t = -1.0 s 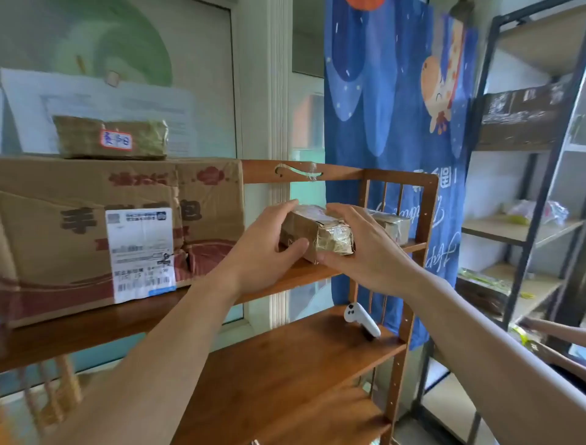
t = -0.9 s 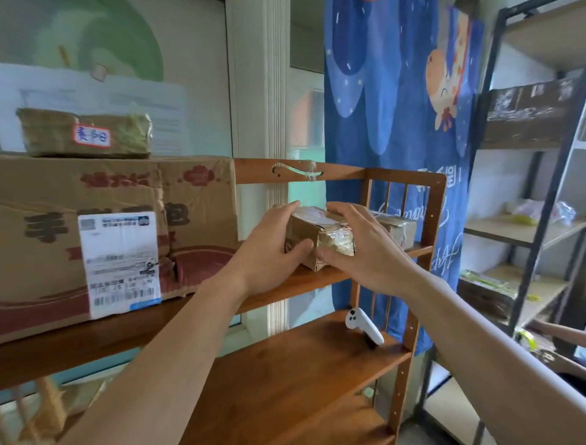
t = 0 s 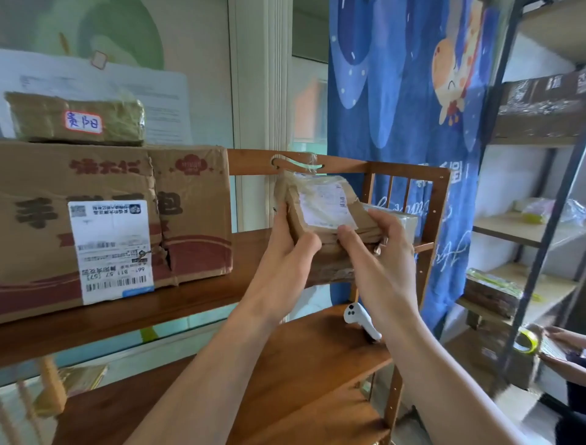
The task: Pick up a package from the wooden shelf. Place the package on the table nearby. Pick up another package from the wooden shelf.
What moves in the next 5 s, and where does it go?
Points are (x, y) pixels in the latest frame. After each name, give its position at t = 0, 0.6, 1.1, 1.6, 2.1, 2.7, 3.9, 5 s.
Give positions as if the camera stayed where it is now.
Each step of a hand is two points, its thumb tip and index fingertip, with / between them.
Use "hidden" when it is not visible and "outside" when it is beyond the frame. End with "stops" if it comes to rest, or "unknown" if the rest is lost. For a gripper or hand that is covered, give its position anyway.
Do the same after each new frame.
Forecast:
crumpled tape-wrapped cardboard package: (328, 228) (193, 326) hidden hidden hidden hidden hidden hidden
left hand: (316, 235)/(302, 188) (127, 423)/(125, 275) unknown
right hand: (342, 224)/(362, 209) (234, 328)/(264, 278) unknown

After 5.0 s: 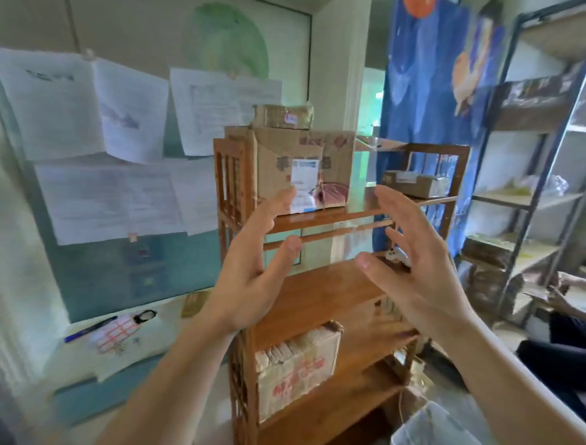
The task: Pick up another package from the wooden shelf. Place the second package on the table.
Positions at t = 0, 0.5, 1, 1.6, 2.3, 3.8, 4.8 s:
long cardboard box with red-printed tape: (415, 184) (415, 184) (415, 184) (417, 160) (334, 167) hidden outside
left hand: (298, 232)/(295, 191) (415, 190)/(404, 167) (431, 174)/(424, 158) (415, 164)/(414, 154) (344, 204)/(321, 175) unknown
right hand: (355, 254)/(374, 189) (433, 207)/(446, 174) (436, 183)/(447, 164) (430, 161)/(433, 162) (364, 188)/(367, 170) unknown

